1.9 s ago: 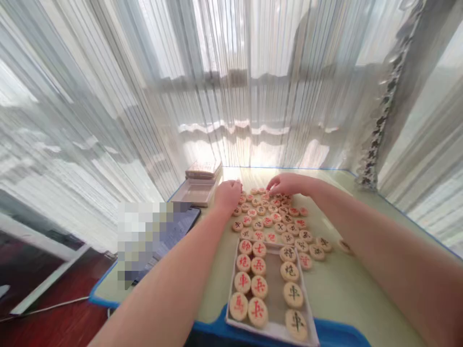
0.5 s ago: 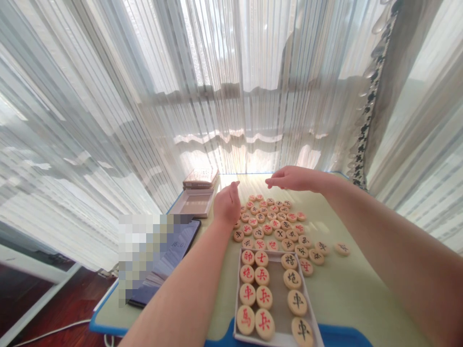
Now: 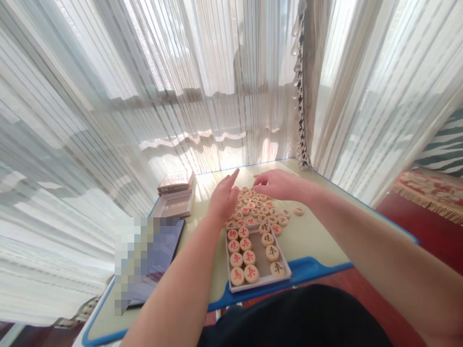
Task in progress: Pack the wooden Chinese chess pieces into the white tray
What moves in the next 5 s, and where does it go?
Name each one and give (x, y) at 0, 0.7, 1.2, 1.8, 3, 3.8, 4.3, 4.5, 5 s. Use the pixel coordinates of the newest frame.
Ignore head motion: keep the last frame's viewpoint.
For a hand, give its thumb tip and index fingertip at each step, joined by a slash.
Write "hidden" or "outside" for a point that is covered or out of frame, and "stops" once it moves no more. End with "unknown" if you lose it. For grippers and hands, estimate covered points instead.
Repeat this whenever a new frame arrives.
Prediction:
left hand: (235, 187)/(237, 170) (250, 194)/(246, 184) (247, 194)/(241, 180) (242, 192)/(238, 178) (257, 196)/(256, 199) (264, 269)/(263, 253) (283, 310)/(280, 281) (288, 315)/(286, 282) (285, 317)/(282, 279)
right hand: (256, 188)/(254, 191) (255, 199)/(256, 198) (256, 197)/(251, 197) (257, 197)/(257, 197) (257, 200)/(257, 192) (282, 256)/(273, 244) (275, 270)/(268, 266) (276, 271)/(270, 265) (278, 271)/(269, 272)

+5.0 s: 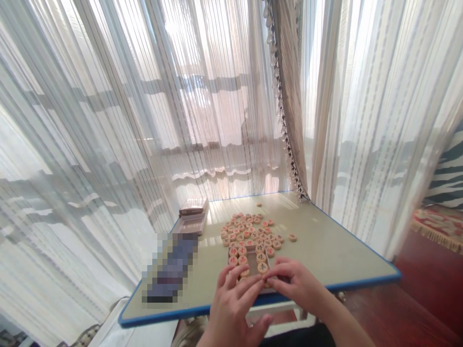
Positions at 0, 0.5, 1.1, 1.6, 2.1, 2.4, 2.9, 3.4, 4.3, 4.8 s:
left hand: (270, 317)/(268, 283) (243, 293)/(249, 282) (243, 281)/(247, 268) (240, 275)/(242, 266) (240, 265)/(239, 258) (244, 229)/(245, 226) (239, 209)/(242, 207) (248, 220)/(249, 225) (258, 229)/(257, 224) (266, 230)/(264, 231)
right hand: (268, 281)/(261, 282) (270, 281)/(265, 283) (269, 271)/(261, 271) (276, 266)/(270, 268) (277, 264)/(272, 265) (278, 262)/(273, 263) (278, 258)/(272, 259) (273, 233)/(271, 231) (268, 228)/(270, 221) (265, 233)/(268, 230)

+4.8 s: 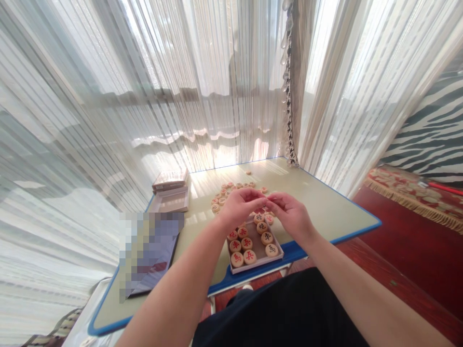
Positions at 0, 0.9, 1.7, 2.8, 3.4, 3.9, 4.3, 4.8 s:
round wooden chess piece with black advisor character: (266, 195) (261, 198) (252, 210) (250, 220) stops
left hand: (269, 200)/(266, 201) (262, 198)/(266, 195) (251, 210)/(253, 210) (251, 218)/(252, 217) (251, 219)/(254, 221) (252, 222)/(246, 229) stops
right hand: (267, 203)/(267, 199) (265, 209)/(263, 197) (260, 212)/(253, 208) (262, 211)/(263, 220) stops

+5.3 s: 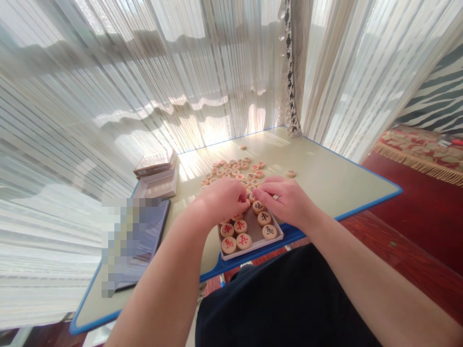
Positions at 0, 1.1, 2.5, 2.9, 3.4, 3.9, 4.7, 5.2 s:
left hand: (246, 204)/(237, 211) (240, 181)/(240, 188) (240, 174)/(240, 189) (239, 173)/(239, 188) (237, 177)/(241, 191) (224, 161)/(230, 176) (248, 179)/(251, 186) (250, 180)/(252, 188)
right hand: (256, 191)/(265, 207) (272, 182)/(260, 185) (274, 185)/(266, 178) (275, 183)/(271, 177) (271, 186)/(261, 184) (267, 187)/(261, 186) stops

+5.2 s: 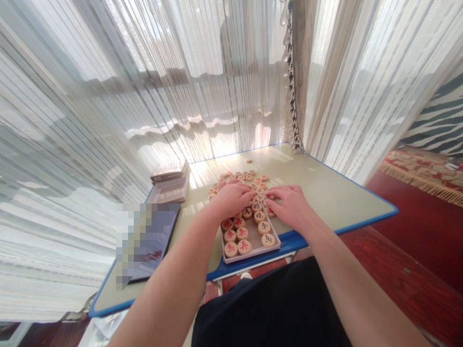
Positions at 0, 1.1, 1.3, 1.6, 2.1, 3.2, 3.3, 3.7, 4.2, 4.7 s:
round wooden chess piece with black advisor character: hidden hidden hidden (263, 186) (257, 189) (253, 193) (246, 194) (247, 201) (247, 205) (247, 208)
left hand: (254, 191)/(256, 199) (255, 193)/(257, 203) (256, 192)/(258, 199) (259, 186)/(264, 186) (261, 193)/(260, 178) (254, 201)/(253, 192) (250, 202)/(248, 193) (247, 208)/(244, 199) (248, 214)/(244, 205) (250, 218)/(246, 206)
right hand: (267, 199)/(265, 198) (267, 199)/(264, 197) (268, 198)/(266, 195) (271, 191)/(265, 184) (263, 198)/(262, 190) (265, 195)/(257, 194) (268, 186)/(262, 184) (256, 205)/(251, 205) (259, 203)/(255, 205) (255, 211)/(249, 211)

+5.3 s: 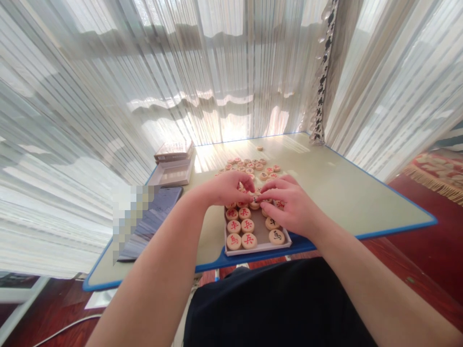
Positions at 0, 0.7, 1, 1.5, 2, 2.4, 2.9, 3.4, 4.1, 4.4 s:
round wooden chess piece with black soldier character: hidden hidden hidden hidden hidden hidden (263, 159) (249, 162) (246, 160) (246, 160)
left hand: (253, 199)/(253, 195) (232, 160)/(236, 157) (224, 163)/(232, 161) (207, 156)/(218, 148) (229, 162)/(237, 155) (239, 157)/(243, 152) (240, 160)/(241, 159) (246, 168)/(245, 164) (245, 166)/(242, 160) (246, 167)/(245, 160)
right hand: (264, 203)/(256, 203) (273, 188)/(261, 185) (294, 182)/(283, 175) (281, 182)/(277, 183) (278, 173)/(270, 173) (265, 163)/(260, 161) (262, 161)/(260, 156) (251, 161)/(247, 155) (247, 162)/(242, 158) (248, 165)/(244, 158)

